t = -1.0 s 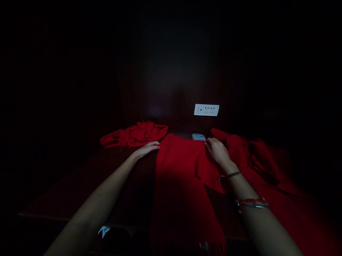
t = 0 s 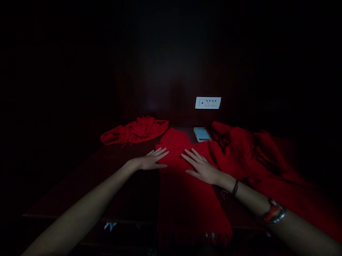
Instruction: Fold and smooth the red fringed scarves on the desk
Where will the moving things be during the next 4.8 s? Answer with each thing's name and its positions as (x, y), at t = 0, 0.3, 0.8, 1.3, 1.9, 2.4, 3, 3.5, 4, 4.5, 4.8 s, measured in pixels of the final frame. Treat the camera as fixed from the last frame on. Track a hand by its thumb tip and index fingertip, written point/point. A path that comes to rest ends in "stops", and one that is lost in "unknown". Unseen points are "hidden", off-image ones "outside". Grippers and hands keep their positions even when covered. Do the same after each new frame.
left hand: (166, 167)/(169, 152) (166, 171)/(170, 152) (169, 163)/(175, 153) (171, 164)/(172, 153) (165, 148)/(168, 143) (166, 148)/(168, 144) (174, 155)/(177, 147) (175, 164)/(177, 151) (178, 172)/(179, 153) (180, 165)/(180, 150) (182, 165)/(180, 152)
right hand: (188, 172)/(183, 155) (202, 167)/(194, 164) (200, 155)/(197, 153) (181, 161)/(183, 149) (194, 149)/(194, 146) (202, 148)/(203, 145) (199, 150)/(199, 145) (216, 149)/(218, 147) (202, 171)/(198, 157) (198, 164)/(197, 152) (194, 162)/(193, 151)

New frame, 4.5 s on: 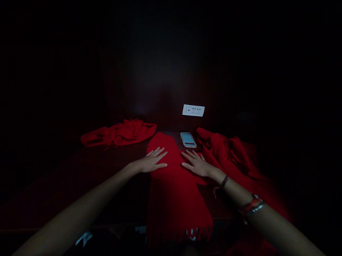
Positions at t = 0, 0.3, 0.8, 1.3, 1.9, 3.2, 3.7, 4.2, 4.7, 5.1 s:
left hand: (166, 167)/(167, 153) (168, 167)/(166, 155) (160, 156)/(159, 147) (150, 148)/(151, 145) (164, 167)/(166, 154) unknown
right hand: (183, 166)/(182, 155) (180, 164)/(179, 155) (178, 158)/(179, 150) (183, 144)/(182, 145) (175, 164)/(176, 152) (178, 175)/(175, 175) (171, 174)/(170, 173) (180, 178)/(175, 174) unknown

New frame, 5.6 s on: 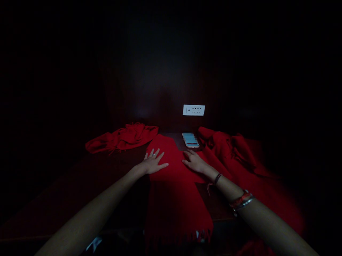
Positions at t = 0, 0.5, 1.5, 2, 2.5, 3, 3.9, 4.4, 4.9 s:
right hand: (182, 159)/(183, 152) (173, 161)/(178, 153) (173, 159)/(178, 150) (177, 156)/(181, 152) (178, 156)/(179, 153) (175, 156)/(177, 156) (194, 182)/(190, 171) (193, 180)/(187, 166) (193, 181)/(181, 175)

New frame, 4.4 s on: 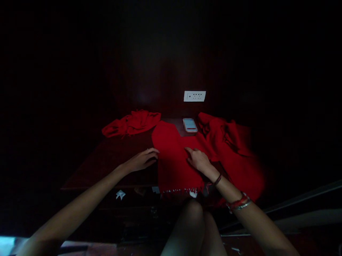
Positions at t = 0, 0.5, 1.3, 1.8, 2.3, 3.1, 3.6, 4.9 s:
red fringed scarf: (175, 154) (172, 154) (169, 153) (165, 153) (166, 152) (163, 151) (164, 153) (171, 153)
left hand: (155, 161)/(159, 161) (153, 158)/(154, 159) (151, 155)/(152, 150) (151, 152)/(150, 155) (151, 147)/(153, 141) (152, 140)/(152, 136) (160, 145)/(161, 139) (164, 139)/(163, 132)
right hand: (189, 158)/(185, 148) (189, 158)/(180, 154) (184, 149)/(180, 148) (174, 148)/(176, 140) (177, 145)/(180, 136) (172, 145)/(172, 136) (170, 149)/(172, 139) (180, 141)/(184, 140)

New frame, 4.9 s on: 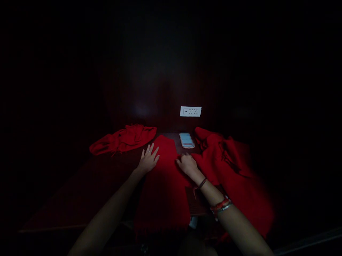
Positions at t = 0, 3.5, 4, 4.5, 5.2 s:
red fringed scarf: (166, 174) (182, 127) (162, 165) (152, 165) (162, 170)
left hand: (159, 157)/(159, 148) (164, 96)/(160, 89) unknown
right hand: (177, 160)/(180, 158) (210, 111)/(210, 111) (189, 152)/(188, 149) unknown

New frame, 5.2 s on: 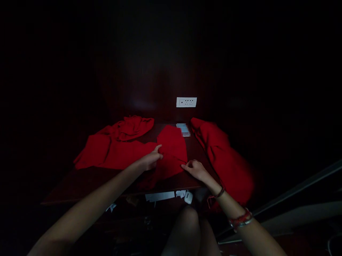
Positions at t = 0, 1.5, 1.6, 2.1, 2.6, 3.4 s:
red fringed scarf: (160, 154) (167, 159) (167, 159) (169, 158) (167, 158) (164, 157)
left hand: (163, 159)/(162, 146) (166, 152)/(163, 144) (165, 149)/(162, 142) (167, 146)/(164, 138) unknown
right hand: (183, 165)/(187, 169) (182, 149)/(184, 143) (181, 148)/(184, 141) (185, 146)/(187, 141) unknown

